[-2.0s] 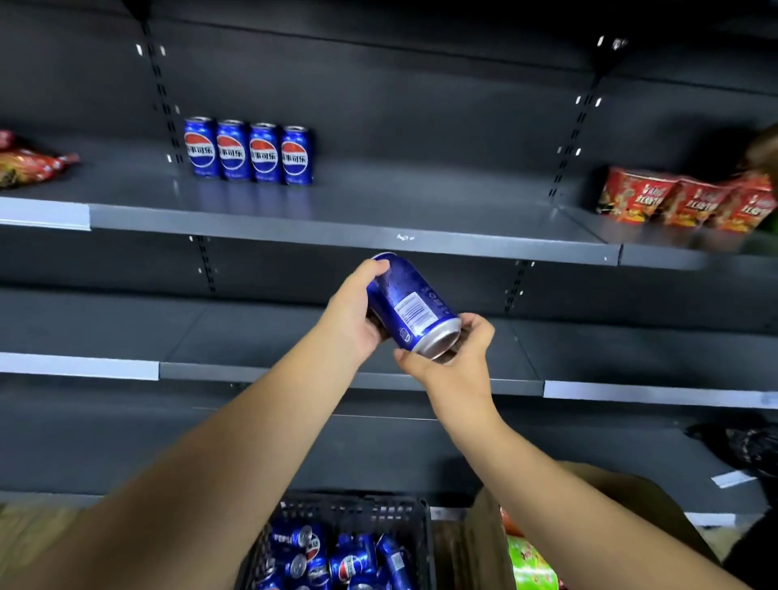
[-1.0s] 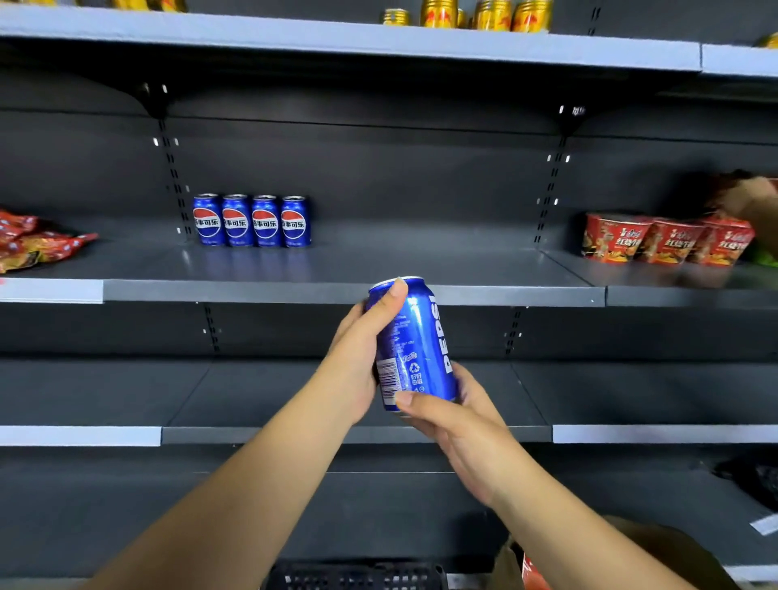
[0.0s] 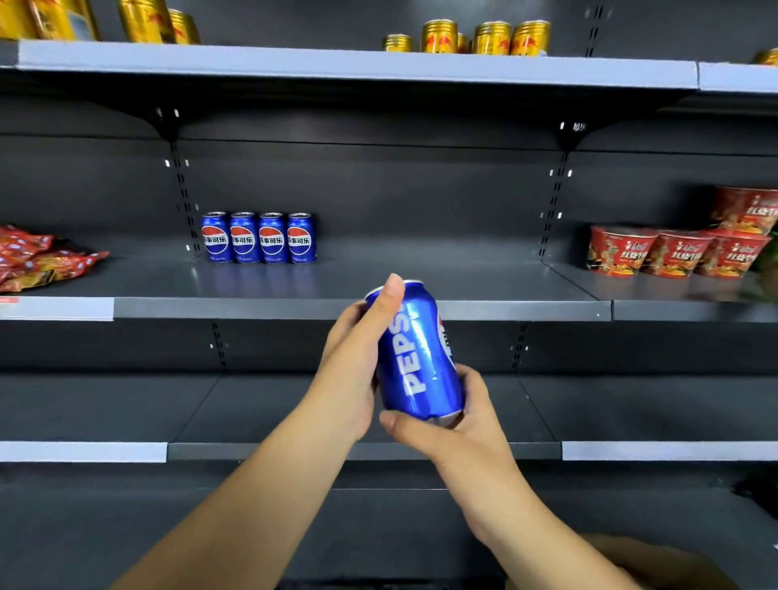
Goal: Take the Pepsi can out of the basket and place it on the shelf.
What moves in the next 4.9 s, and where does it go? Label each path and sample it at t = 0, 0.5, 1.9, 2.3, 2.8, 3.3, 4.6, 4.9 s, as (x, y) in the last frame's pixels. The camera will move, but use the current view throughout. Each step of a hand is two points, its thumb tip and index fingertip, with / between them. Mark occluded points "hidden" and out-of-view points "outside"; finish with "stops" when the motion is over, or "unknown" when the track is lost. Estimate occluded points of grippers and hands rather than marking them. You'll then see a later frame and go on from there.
blue Pepsi can: (415, 353) (423, 355) (469, 356) (392, 317) (323, 252) (319, 252) (332, 237) (330, 237)
left hand: (416, 273)/(412, 302) (424, 280)/(435, 295) (429, 275)/(451, 307) (336, 328)/(347, 328) (282, 269)/(293, 269) (293, 263)/(299, 265) stops
right hand: (370, 432)/(413, 367) (410, 438)/(402, 377) (435, 409)/(454, 361) (367, 355)/(385, 323) (306, 281)/(330, 261) (307, 280)/(327, 264) (327, 260)/(342, 255) (328, 258)/(347, 259)

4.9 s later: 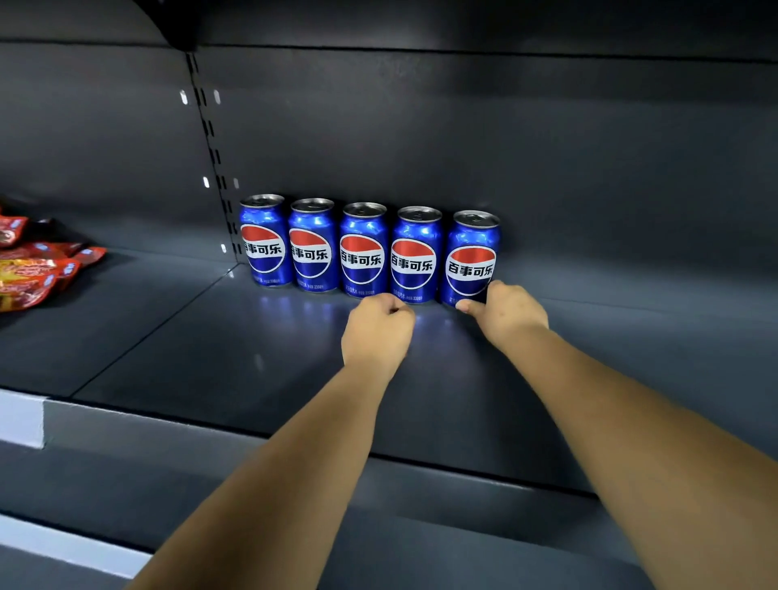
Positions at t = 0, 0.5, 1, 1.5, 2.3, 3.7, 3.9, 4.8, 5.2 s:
left hand: (400, 312)/(406, 320) (405, 312)/(410, 321) (446, 333)/(456, 341) (550, 495)/(548, 488) outside outside outside outside outside
right hand: (461, 297)/(491, 295) (468, 303)/(521, 269) (525, 377)/(542, 373) (685, 575)/outside outside outside outside outside outside

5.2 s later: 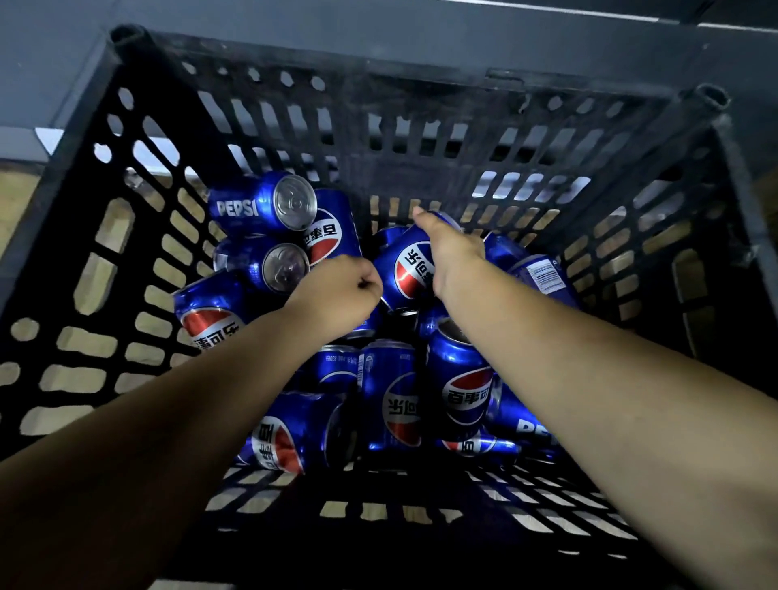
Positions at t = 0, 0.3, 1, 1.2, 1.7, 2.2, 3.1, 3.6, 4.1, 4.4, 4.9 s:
left hand: (371, 284)/(379, 293) (367, 298)/(377, 312) unknown
right hand: (401, 191)/(440, 235) (401, 220)/(446, 238) unknown

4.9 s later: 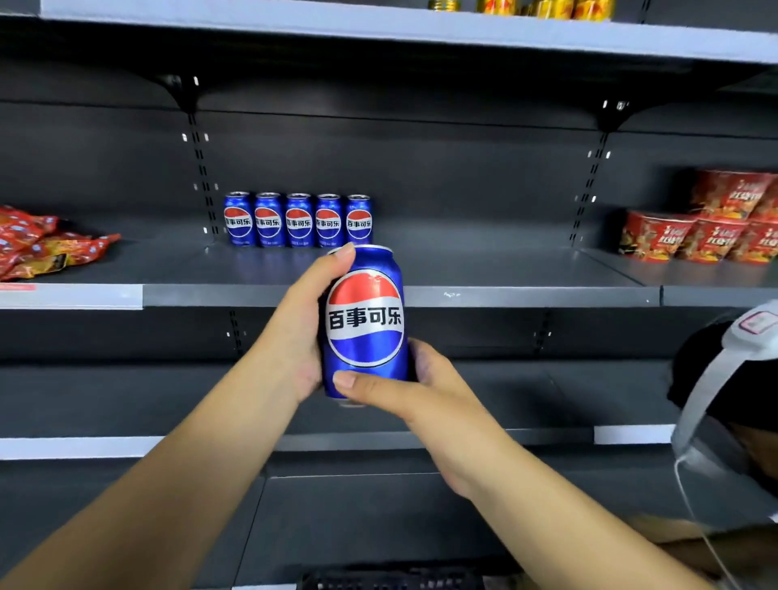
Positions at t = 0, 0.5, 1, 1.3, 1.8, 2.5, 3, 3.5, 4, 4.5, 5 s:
blue Pepsi can: (363, 324) (407, 260) (387, 231) (380, 235) (391, 224) stops
left hand: (358, 253)/(392, 267) (358, 224)/(385, 255) (327, 239)/(335, 241) (332, 238)/(339, 239) (326, 250)/(331, 251) (318, 247)/(326, 248) (334, 245)/(337, 254) (352, 285)/(351, 296) (332, 389)/(334, 396) (351, 520)/(349, 524) outside
right hand: (333, 383)/(352, 342) (384, 312)/(399, 272) (369, 260)/(389, 240) (367, 263)/(388, 246) (380, 248)/(398, 240) (382, 242)/(415, 231) (386, 258)/(376, 250) (406, 301)/(383, 295) (379, 408)/(354, 401) (400, 522)/(378, 515) outside

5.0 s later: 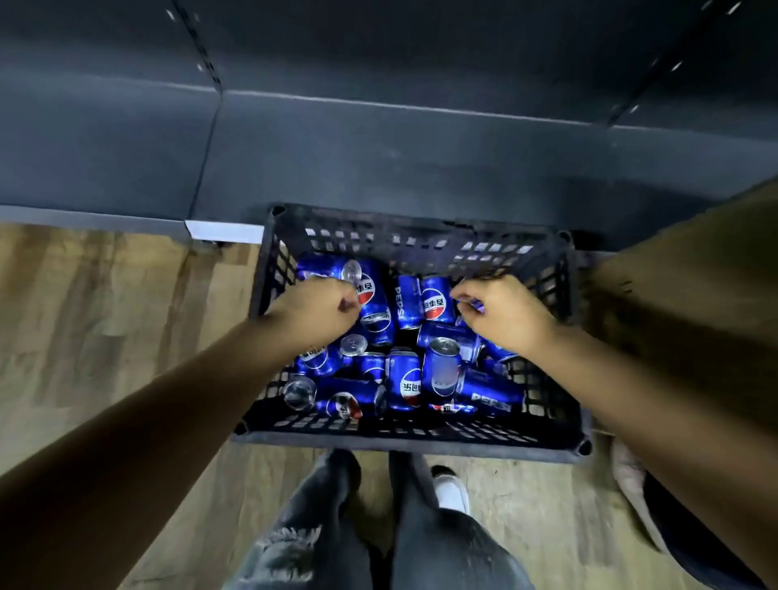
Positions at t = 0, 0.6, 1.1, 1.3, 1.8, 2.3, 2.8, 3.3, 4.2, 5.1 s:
blue Pepsi can: (436, 299) (436, 299) (436, 300) (436, 299) (445, 289) (573, 146) hidden hidden hidden hidden
left hand: (354, 301)/(350, 310) (401, 298)/(402, 299) (395, 310)/(398, 310) (383, 313)/(390, 312) (375, 310)/(384, 316) (399, 186)/(439, 257) unknown
right hand: (462, 304)/(453, 296) (421, 301)/(442, 299) (425, 305)/(448, 292) (424, 305)/(449, 296) (425, 295)/(454, 280) (466, 200)/(554, 163) unknown

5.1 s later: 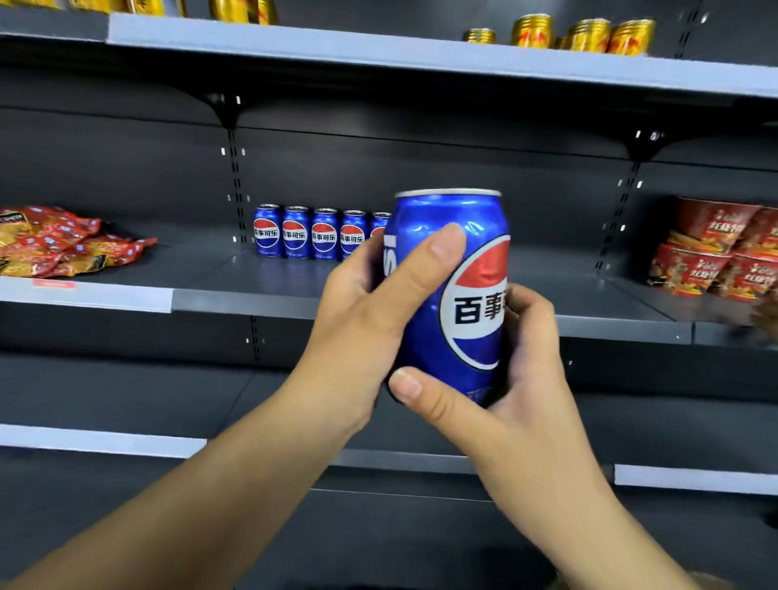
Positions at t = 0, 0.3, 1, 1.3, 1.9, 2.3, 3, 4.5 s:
blue Pepsi can: (447, 298) (380, 333) (451, 269) (461, 254) (454, 250) (441, 245) (439, 243) hidden
left hand: (460, 257)/(465, 249) (362, 272)/(415, 298) (410, 252)/(413, 280) (410, 278)/(419, 277) (410, 271)/(412, 275) (410, 264)/(406, 266) (408, 265)/(406, 267) (345, 565)/(338, 572)
right hand: (394, 397)/(456, 292) (348, 436)/(353, 354) (428, 298)/(450, 277) (441, 274)/(463, 262) (438, 267)/(456, 259) (428, 263)/(444, 260) (432, 262)/(450, 264) outside

